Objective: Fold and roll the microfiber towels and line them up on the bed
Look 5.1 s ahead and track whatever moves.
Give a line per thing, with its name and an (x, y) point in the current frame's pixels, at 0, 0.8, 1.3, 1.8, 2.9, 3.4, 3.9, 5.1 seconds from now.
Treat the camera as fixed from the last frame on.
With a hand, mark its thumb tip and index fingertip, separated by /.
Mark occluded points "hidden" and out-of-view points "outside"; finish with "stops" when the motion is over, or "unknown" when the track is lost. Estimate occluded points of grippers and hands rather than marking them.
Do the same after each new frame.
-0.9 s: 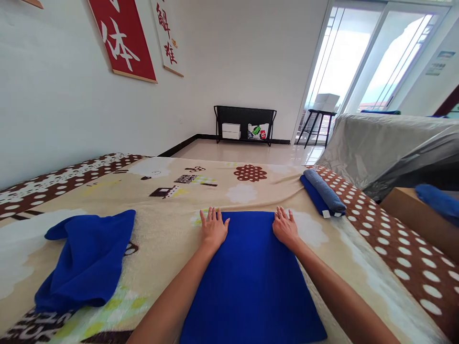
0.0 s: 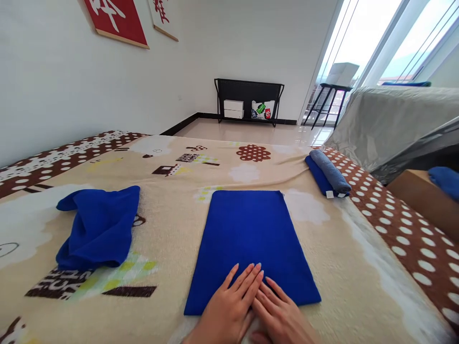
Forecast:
blue microfiber towel: (250, 244) (251, 244) (249, 239) (249, 238) (249, 239) (251, 241) (249, 237) (248, 233)
left hand: (252, 302)/(266, 275) (185, 305)/(204, 303) (192, 286)/(195, 280) (198, 297)/(209, 292) (230, 306)/(246, 285) (197, 299)/(208, 285) (192, 280)/(198, 277) (228, 281)/(231, 252)
right hand: (260, 322)/(249, 291) (322, 294)/(308, 288) (312, 278)/(316, 281) (310, 289)/(304, 280) (269, 325)/(260, 279) (311, 290)/(298, 278) (306, 266)/(303, 262) (291, 272)/(285, 246)

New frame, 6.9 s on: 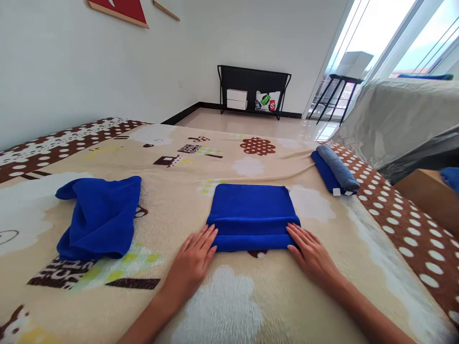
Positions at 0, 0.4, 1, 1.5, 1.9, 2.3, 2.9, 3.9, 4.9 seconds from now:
blue microfiber towel: (253, 222) (253, 218) (252, 220) (252, 212) (251, 210) (253, 209) (251, 209) (252, 225) (251, 220)
left hand: (215, 249)/(221, 230) (253, 258)/(263, 236) (205, 265)/(223, 248) (229, 228)/(235, 225) (222, 224)/(226, 212) (248, 225)/(250, 212) (244, 221)/(245, 207) (216, 229)/(223, 230) (227, 222)/(228, 211)
right hand: (290, 248)/(285, 228) (259, 249)/(252, 231) (302, 255)/(294, 239) (279, 226)/(271, 225) (286, 221)/(281, 210) (267, 221)/(263, 212) (271, 213)/(269, 203) (294, 229)/(291, 231) (282, 219)/(279, 210)

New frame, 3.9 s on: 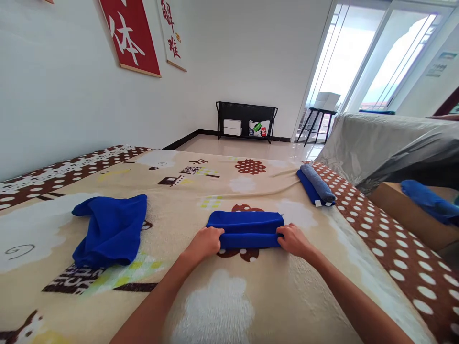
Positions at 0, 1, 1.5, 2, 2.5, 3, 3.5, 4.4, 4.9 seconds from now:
blue microfiber towel: (246, 231) (245, 228) (245, 226) (245, 226) (244, 235) (244, 231) (243, 231) (242, 221) (244, 219)
left hand: (215, 235)/(221, 237) (224, 229)/(225, 220) (235, 223)/(234, 214) (218, 247)/(225, 234) (219, 238)/(223, 240) (227, 234)/(225, 223) (211, 244)/(220, 231) (234, 230)/(237, 214) (222, 226)/(224, 215)
right hand: (282, 234)/(279, 237) (271, 226)/(270, 219) (263, 221)/(262, 214) (280, 241)/(272, 231) (275, 235)/(272, 238) (269, 231)/(267, 221) (281, 238)/(272, 229) (260, 228)/(253, 212) (271, 224)/(265, 213)

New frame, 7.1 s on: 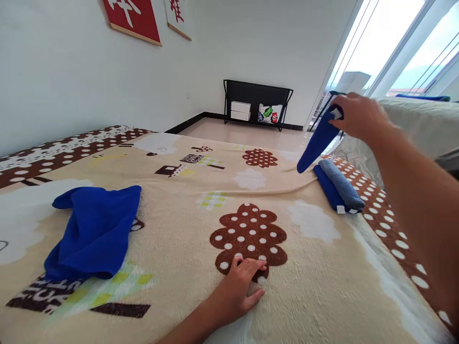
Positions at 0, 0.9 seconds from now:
left hand: (262, 296)/(270, 267) (183, 258)/(188, 244)

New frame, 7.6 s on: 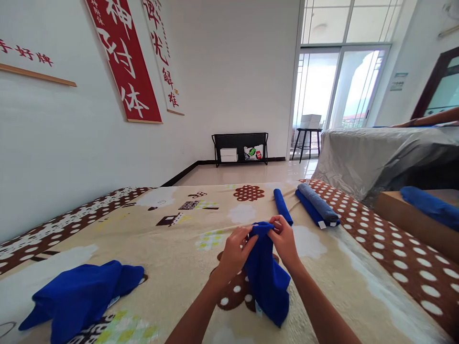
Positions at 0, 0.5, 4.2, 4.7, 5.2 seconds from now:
blue microfiber towel: (267, 271) (260, 274) (260, 311) stops
left hand: (257, 238)/(261, 228) (249, 236)/(246, 241) outside/(192, 326) (195, 268)/(194, 253) (183, 269)/(182, 256)
right hand: (265, 227)/(269, 225) (249, 238)/(246, 231) (351, 280)/(341, 278) (315, 255)/(312, 241) (334, 253)/(332, 241)

